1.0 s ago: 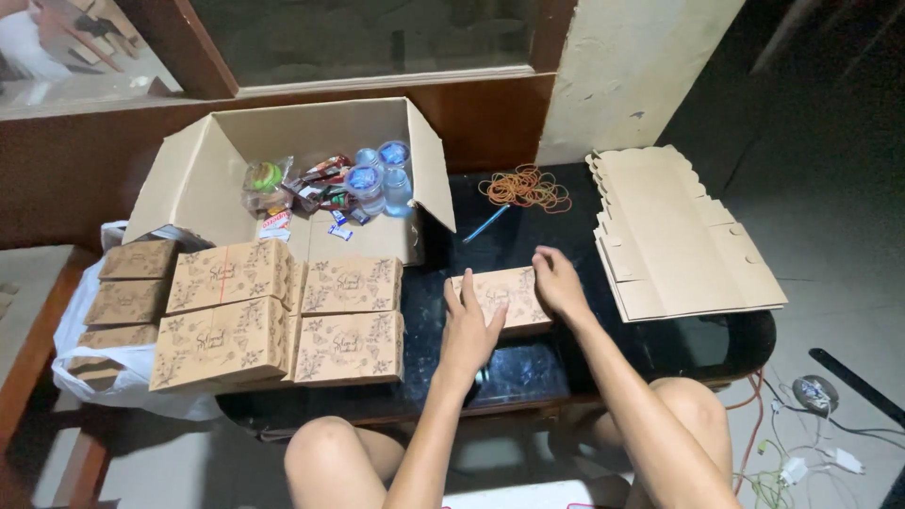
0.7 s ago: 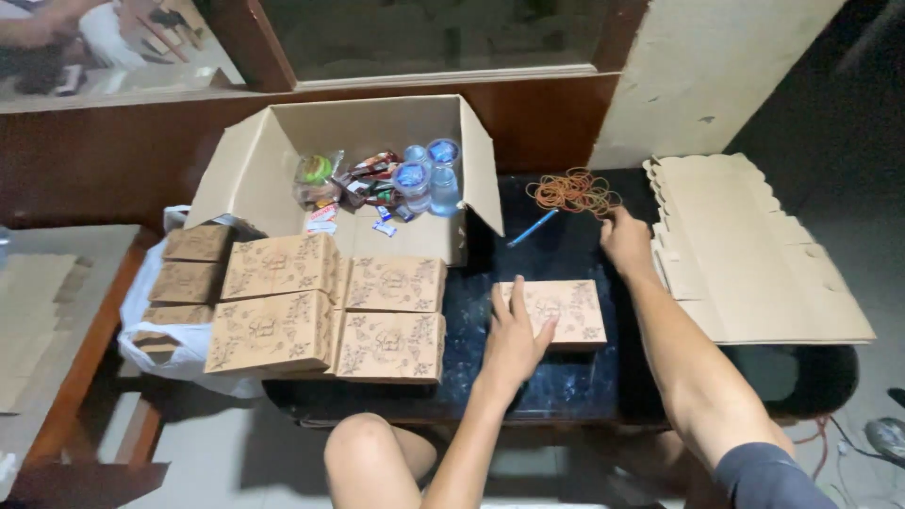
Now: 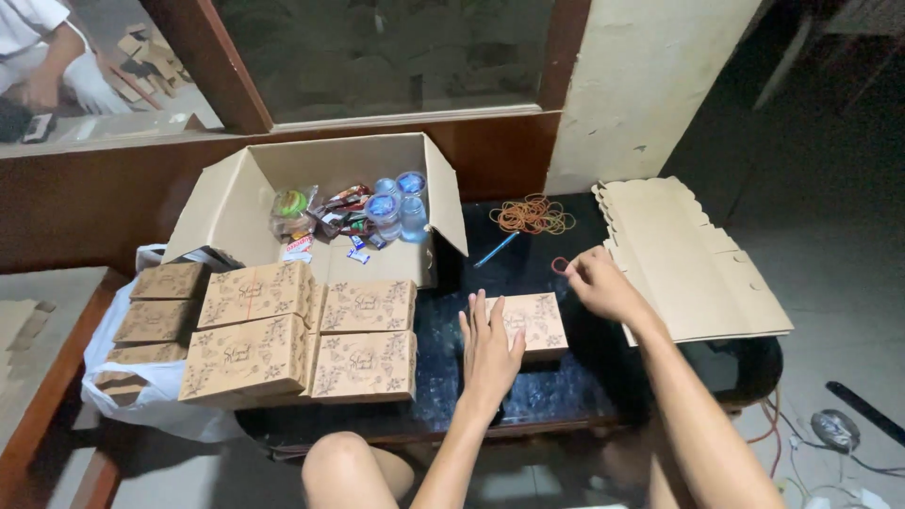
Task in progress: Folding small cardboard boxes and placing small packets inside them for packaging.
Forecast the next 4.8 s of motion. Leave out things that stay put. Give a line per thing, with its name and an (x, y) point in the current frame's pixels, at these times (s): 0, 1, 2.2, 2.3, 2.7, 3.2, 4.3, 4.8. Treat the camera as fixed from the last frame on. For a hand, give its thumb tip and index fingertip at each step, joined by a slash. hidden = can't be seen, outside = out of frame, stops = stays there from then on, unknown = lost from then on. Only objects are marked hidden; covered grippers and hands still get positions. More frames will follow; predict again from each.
small floral-printed cardboard box: (520, 325) (520, 325) (500, 324) (498, 325) (506, 303) (511, 299) (508, 293) (530, 310)
red rubber band: (560, 266) (547, 334) (502, 344) (498, 346) (509, 330) (512, 328) (507, 319) (523, 315)
left hand: (522, 333)/(502, 300) (528, 360)/(529, 361) (461, 356)/(488, 347) (462, 358)/(484, 353) (494, 328)/(492, 322) (503, 327)/(497, 321) (499, 313)/(469, 295) (522, 332)/(489, 304)
right hand: (569, 274)/(568, 276) (555, 300)/(586, 339) (514, 327)/(539, 292) (516, 325)/(535, 296) (520, 322)/(537, 320) (522, 320)/(539, 329) (520, 307)/(519, 313) (539, 293)/(526, 305)

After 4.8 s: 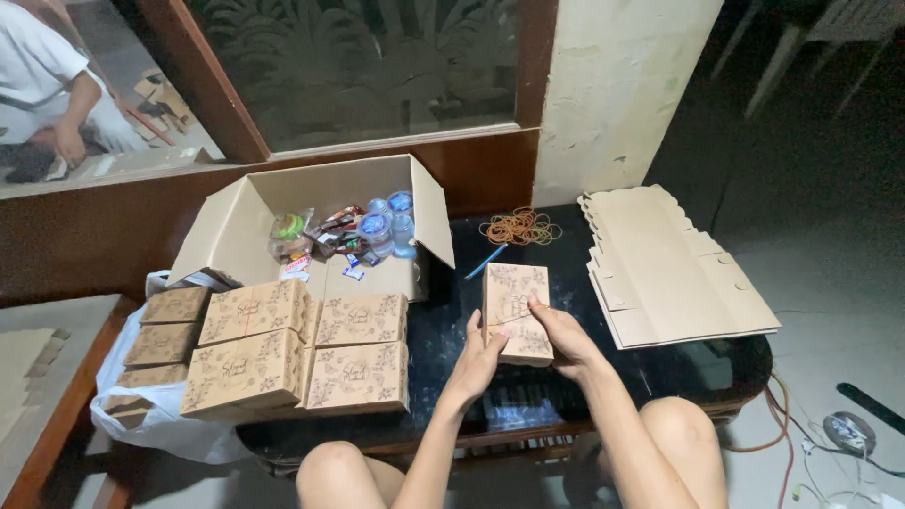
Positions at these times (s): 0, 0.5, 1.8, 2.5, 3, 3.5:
small floral-printed cardboard box: (516, 314) (483, 315) (503, 325) (490, 335) (499, 346) (498, 338)
red rubber band: (511, 320) (487, 312) (497, 325) (498, 330) (509, 336) (501, 338)
left hand: (506, 334)/(477, 310) (466, 309)/(460, 303) (481, 322)/(477, 322) (490, 344)/(456, 313) (492, 369)/(451, 331) (486, 373)/(453, 337)
right hand: (525, 297)/(515, 310) (511, 311)/(501, 308) (510, 308)/(519, 309) (513, 316)/(519, 317) (511, 334)/(537, 323) (505, 334)/(540, 313)

